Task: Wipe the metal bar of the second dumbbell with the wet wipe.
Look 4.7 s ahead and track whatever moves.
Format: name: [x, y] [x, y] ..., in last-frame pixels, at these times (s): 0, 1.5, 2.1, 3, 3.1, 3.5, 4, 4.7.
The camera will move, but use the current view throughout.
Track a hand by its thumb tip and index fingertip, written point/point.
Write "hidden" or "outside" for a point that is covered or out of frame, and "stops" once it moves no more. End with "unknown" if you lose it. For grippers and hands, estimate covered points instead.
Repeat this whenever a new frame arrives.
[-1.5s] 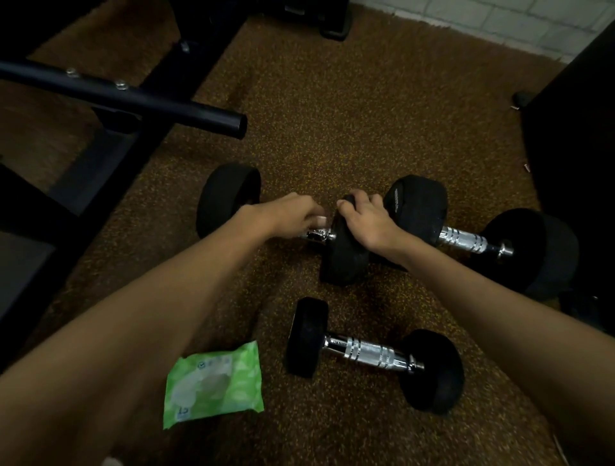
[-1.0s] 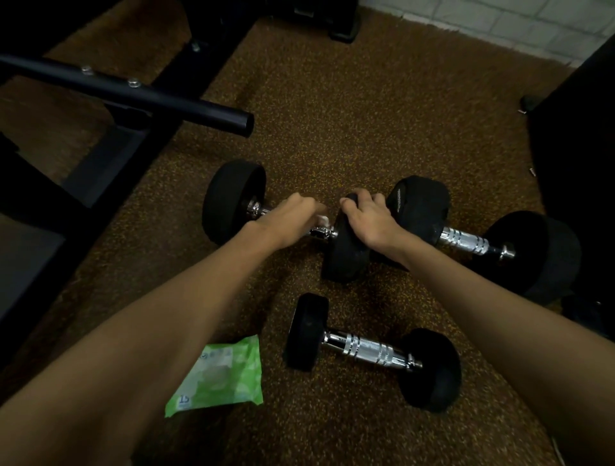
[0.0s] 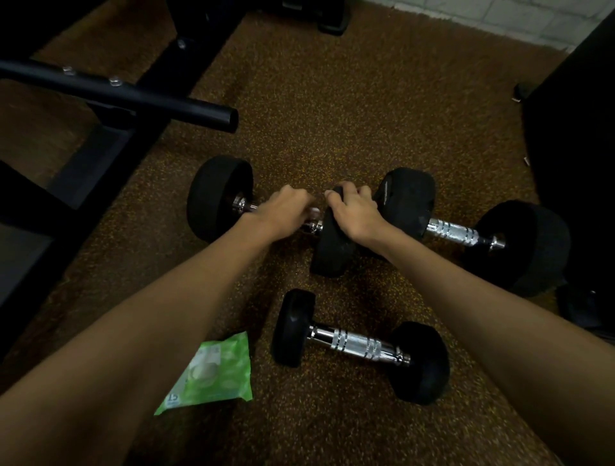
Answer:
white wet wipe: [313, 215] [313, 222] [302, 251] [299, 240] [299, 240] [301, 237] [300, 240] [316, 225]
left hand: [313, 211]/[314, 211] [305, 215]/[315, 214] [294, 255]/[307, 236] [296, 248]/[303, 231] [295, 250]/[302, 233] [300, 247]/[309, 227] [296, 253]/[304, 228] [301, 239]/[312, 205]

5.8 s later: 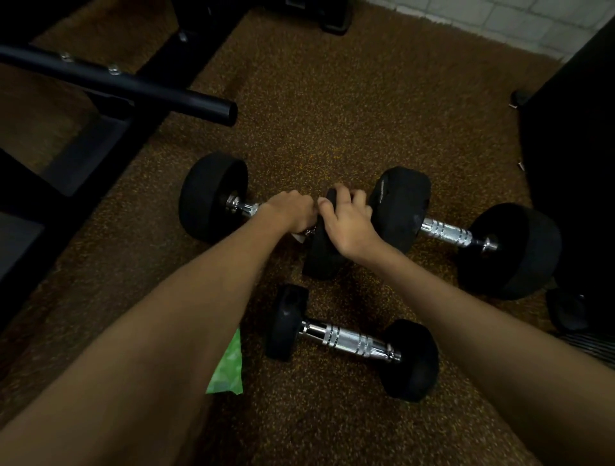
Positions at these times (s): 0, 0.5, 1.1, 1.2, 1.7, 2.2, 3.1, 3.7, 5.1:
white wet wipe: [301, 236] [311, 221] [271, 244] [291, 237] [295, 236] [290, 227] [309, 216] [257, 225] [284, 200]
left hand: [314, 205]/[301, 207] [290, 236]/[303, 219] [266, 240]/[272, 239] [284, 236]/[295, 227] [290, 237]/[301, 226] [284, 232]/[296, 218] [296, 240]/[312, 205] [242, 227]/[255, 204] [286, 189]/[286, 193]

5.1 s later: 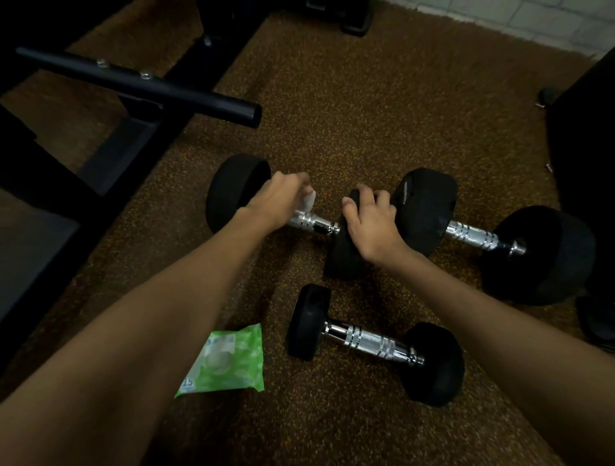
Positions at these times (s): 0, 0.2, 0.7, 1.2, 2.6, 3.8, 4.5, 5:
white wet wipe: [307, 201] [309, 214] [296, 209] [284, 229] [298, 233] hidden [311, 210] [312, 224]
left hand: [309, 190]/[308, 194] [304, 215]/[310, 211] [287, 223]/[297, 200] [273, 226]/[280, 217] [298, 239]/[304, 217] [317, 232]/[330, 201] [307, 250]/[335, 208] [297, 262]/[329, 227]

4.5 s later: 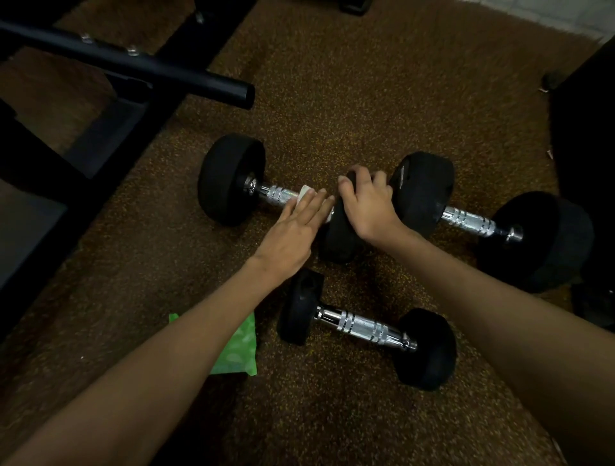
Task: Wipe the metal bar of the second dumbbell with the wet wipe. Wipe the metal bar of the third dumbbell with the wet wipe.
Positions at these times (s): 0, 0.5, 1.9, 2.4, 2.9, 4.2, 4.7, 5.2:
white wet wipe: [305, 194] [306, 208] [297, 163] [275, 180] [279, 180] hidden [269, 190] [261, 200]
left hand: [301, 235]/[330, 192] [290, 247]/[323, 211] [240, 148]/[227, 125] [235, 151]/[225, 126] stops
right hand: [340, 179]/[352, 170] [338, 179]/[350, 171] [295, 160]/[296, 147] [270, 172]/[269, 179] [268, 177]/[268, 180] [258, 175]/[260, 182] [266, 182]/[258, 182] [272, 203]/[261, 205]

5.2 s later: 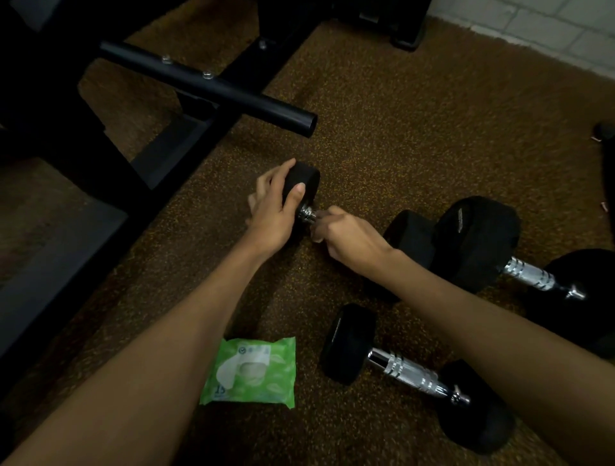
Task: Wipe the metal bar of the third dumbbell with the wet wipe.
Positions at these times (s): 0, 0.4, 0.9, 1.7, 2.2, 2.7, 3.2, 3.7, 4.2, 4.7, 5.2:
white wet wipe: [316, 229] [310, 222] [326, 212] [321, 218] [317, 223] [317, 216] [323, 201] [323, 200] [337, 231] [352, 265] [522, 170]
left hand: [300, 184]/[294, 158] [300, 184]/[293, 158] [299, 184]/[293, 159] [300, 183]/[293, 158] [300, 183]/[293, 159] [299, 184]/[293, 159] [300, 183]/[294, 158] [300, 181]/[294, 158] [303, 180]/[295, 157] [305, 181]/[293, 157] [431, 173]/[439, 136]
right hand: [327, 233]/[314, 233] [316, 221]/[308, 214] [317, 206]/[320, 208] [317, 203]/[314, 216] [313, 217]/[312, 206] [309, 232]/[310, 209] [312, 203]/[316, 214] [310, 203]/[318, 213] [359, 224]/[357, 212] [356, 260]/[345, 249] [509, 174]/[501, 155]

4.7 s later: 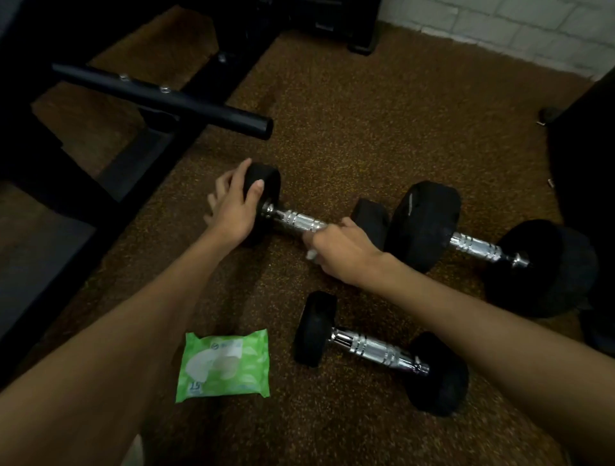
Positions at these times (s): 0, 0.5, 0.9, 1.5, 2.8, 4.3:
white wet wipe: [312, 254] [447, 151] [504, 203] [461, 232] [484, 243] [477, 235]
left hand: [260, 179]/[249, 158] [368, 161]/[372, 127] [473, 209]/[447, 182] [465, 210]/[450, 181] stops
right hand: [315, 249]/[305, 240] [436, 156]/[428, 139] [501, 183]/[497, 181] [468, 224]/[457, 226] [486, 246]/[480, 241] [483, 239]/[477, 235]

